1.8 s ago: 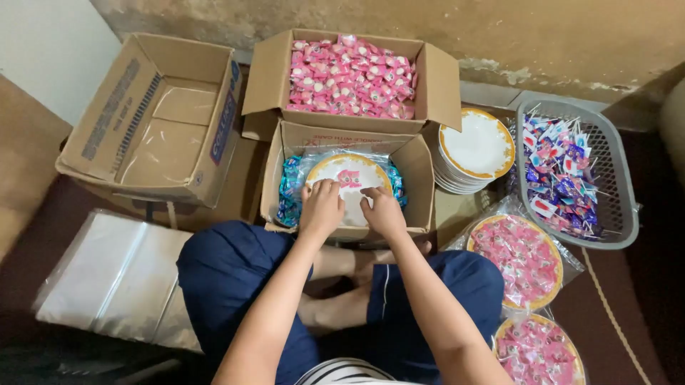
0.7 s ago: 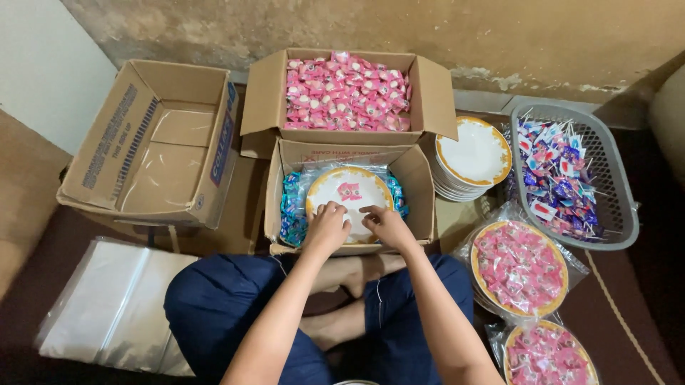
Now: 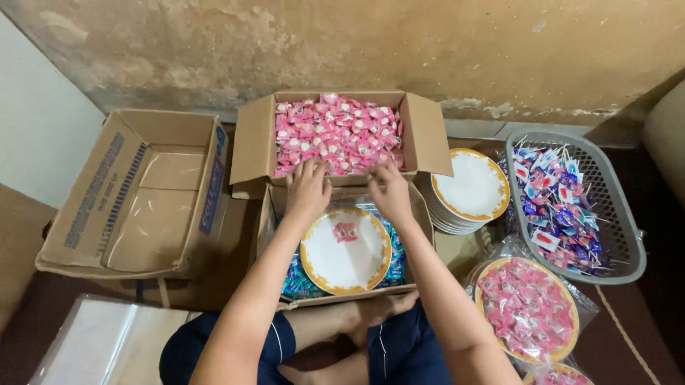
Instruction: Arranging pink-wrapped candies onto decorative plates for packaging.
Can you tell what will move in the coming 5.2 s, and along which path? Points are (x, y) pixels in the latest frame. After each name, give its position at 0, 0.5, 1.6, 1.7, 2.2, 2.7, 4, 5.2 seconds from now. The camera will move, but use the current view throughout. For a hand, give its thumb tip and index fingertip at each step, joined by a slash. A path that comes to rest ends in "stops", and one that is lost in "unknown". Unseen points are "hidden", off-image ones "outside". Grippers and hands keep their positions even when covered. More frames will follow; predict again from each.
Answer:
pink-wrapped candy: (307, 168) hidden (332, 253) (331, 253) (329, 241) (327, 230) stops
pink-wrapped candy: hidden hidden (361, 251) (361, 250) (365, 253) (364, 229) (360, 224) (360, 224)
left hand: (327, 182)/(328, 167) (341, 162)/(338, 155) (323, 261)/(332, 252) (325, 256)/(330, 249) (333, 264)/(341, 257) (329, 266)/(335, 247) (322, 186)/(319, 176) (306, 173)/(313, 164)
right hand: (368, 180)/(366, 174) (364, 155)/(361, 147) (367, 258)/(360, 249) (365, 258)/(361, 247) (360, 255)/(356, 247) (361, 255)/(358, 238) (371, 176)/(368, 170) (376, 190)/(376, 176)

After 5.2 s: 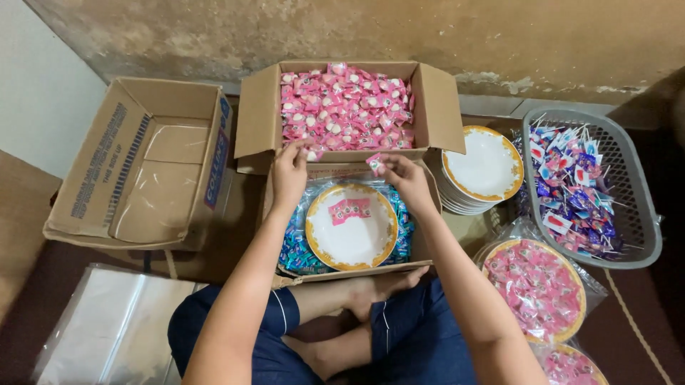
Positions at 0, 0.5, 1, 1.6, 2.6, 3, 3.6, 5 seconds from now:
pink-wrapped candy: (314, 154) (339, 238) (339, 241) hidden hidden (350, 229) (346, 225) (346, 225)
pink-wrapped candy: (377, 164) (364, 234) (361, 235) (359, 233) (358, 229) (357, 227) stops
left hand: (307, 152)/(314, 143) (336, 244)/(348, 232) (327, 250)/(343, 244) (335, 250)/(350, 238) (338, 254)/(349, 235) (337, 252)/(348, 234) (317, 161)/(321, 142) (316, 214)/(322, 212)
right hand: (380, 171)/(381, 156) (370, 229)/(362, 227) (367, 245)/(357, 241) (367, 245)/(357, 243) (365, 244)/(358, 239) (365, 247)/(359, 242) (384, 151)/(382, 135) (376, 205)/(372, 194)

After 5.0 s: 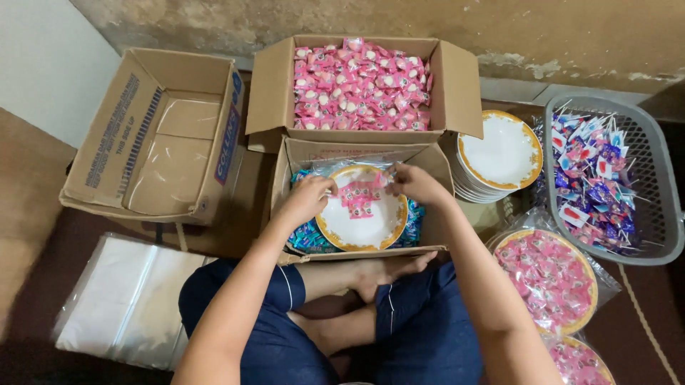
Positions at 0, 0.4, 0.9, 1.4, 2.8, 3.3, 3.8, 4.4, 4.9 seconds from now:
pink-wrapped candy: (333, 190) (332, 219) (338, 215) (333, 219) (343, 210) stops
pink-wrapped candy: (382, 180) (388, 212) (377, 209) (374, 209) (375, 209) (380, 206) stops
pink-wrapped candy: hidden hidden hidden hidden hidden hidden hidden (337, 130) (324, 206)
pink-wrapped candy: hidden hidden hidden hidden hidden hidden hidden (424, 111) (399, 200)
left hand: (326, 198)/(333, 196) (319, 217)/(333, 220) (323, 224)/(334, 223) (324, 225)/(331, 226) (338, 231)/(344, 212) (338, 130)/(334, 114) (338, 134)/(339, 126) (339, 140)/(335, 116) (331, 211)/(331, 206)
right hand: (388, 192)/(385, 181) (389, 219)/(396, 216) (380, 219)/(376, 214) (382, 224)/(380, 216) (378, 224)/(373, 213) (425, 123)/(421, 112) (398, 128)/(393, 127) (428, 119)/(431, 103) (402, 202)/(395, 197)

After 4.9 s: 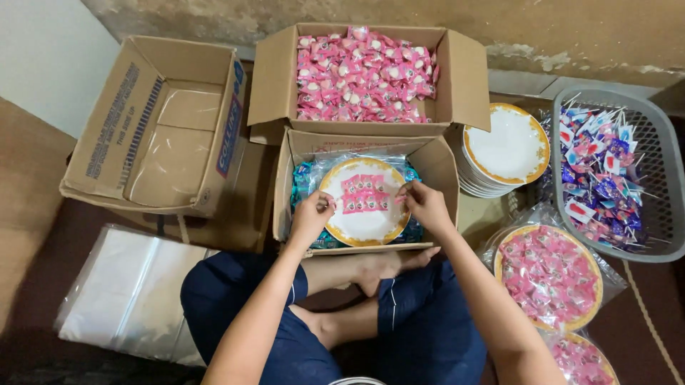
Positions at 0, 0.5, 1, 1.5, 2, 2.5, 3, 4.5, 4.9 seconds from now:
pink-wrapped candy: (325, 203) (335, 219) (341, 216) (334, 204) (336, 197) (337, 202) stops
pink-wrapped candy: (401, 197) (395, 204) (395, 205) (393, 203) stops
pink-wrapped candy: hidden hidden hidden hidden hidden hidden (384, 113) (405, 231) (402, 231)
left hand: (333, 209)/(332, 204) (329, 218)/(333, 219) (338, 224)/(344, 218) (337, 225)/(337, 221) (337, 209)/(342, 201) (349, 138)/(343, 106) (337, 133)/(342, 123) (330, 229)/(332, 220) (328, 231)/(328, 221)
right hand: (404, 199)/(397, 194) (400, 210)/(399, 196) (398, 205)/(396, 203) (393, 211)/(398, 202) (391, 199)/(398, 193) (388, 116)/(380, 88) (383, 125)/(384, 112) (402, 239)/(405, 232) (406, 243)/(407, 234)

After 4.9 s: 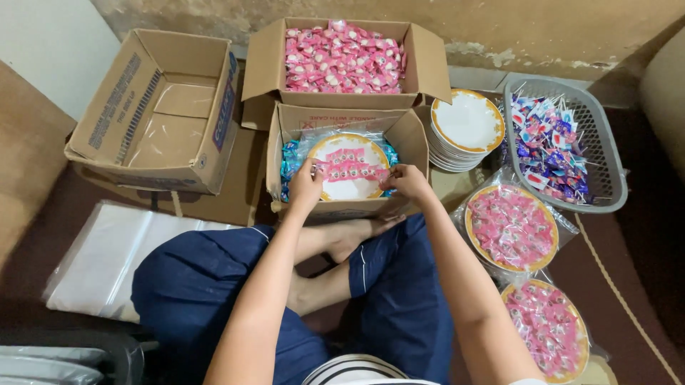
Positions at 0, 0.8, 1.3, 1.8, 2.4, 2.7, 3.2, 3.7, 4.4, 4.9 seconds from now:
pink-wrapped candy: (317, 169) (326, 157) (325, 149) (321, 147) (330, 141) stops
pink-wrapped candy: (382, 174) (380, 160) (374, 147) (365, 146) stops
left hand: (320, 173)/(319, 166) (323, 163)/(328, 168) (322, 153)/(322, 144) (322, 151)/(320, 145) (325, 144)/(327, 141) (334, 153)/(336, 141) (331, 164)/(337, 157) (324, 168)/(331, 161) (330, 168)/(333, 156) (327, 163)/(323, 153)
right hand: (385, 184)/(386, 178) (375, 161)/(377, 157) (374, 152)/(373, 147) (370, 146)/(365, 145) (365, 149)/(362, 132) (363, 150)/(360, 133) (364, 151)/(356, 131) (366, 152)/(362, 142) stops

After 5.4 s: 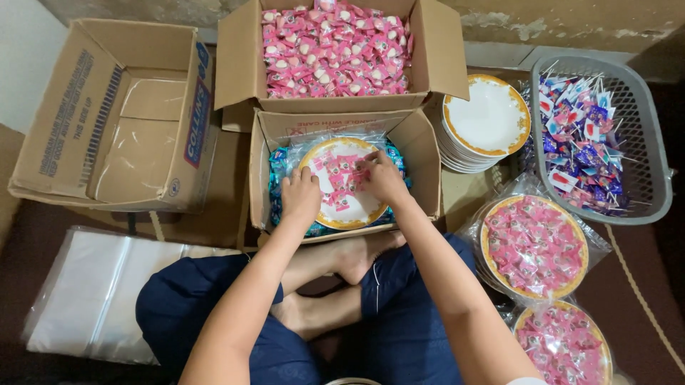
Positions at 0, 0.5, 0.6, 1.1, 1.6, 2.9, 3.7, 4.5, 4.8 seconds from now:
left hand: (316, 185)/(312, 181) (314, 172)/(319, 163) (316, 171)/(319, 164) (316, 181)/(322, 167) (321, 195)/(320, 173) (324, 198)/(325, 172) (319, 194)/(317, 181) (339, 200)/(341, 184) (341, 201)/(339, 178)
right hand: (364, 183)/(359, 167) (362, 185)/(359, 169) (361, 185)/(358, 169) (360, 187)/(356, 167) (355, 186)/(345, 165) (350, 194)/(347, 177) (342, 196)/(329, 177) (352, 188)/(348, 163) (354, 189)/(350, 166)

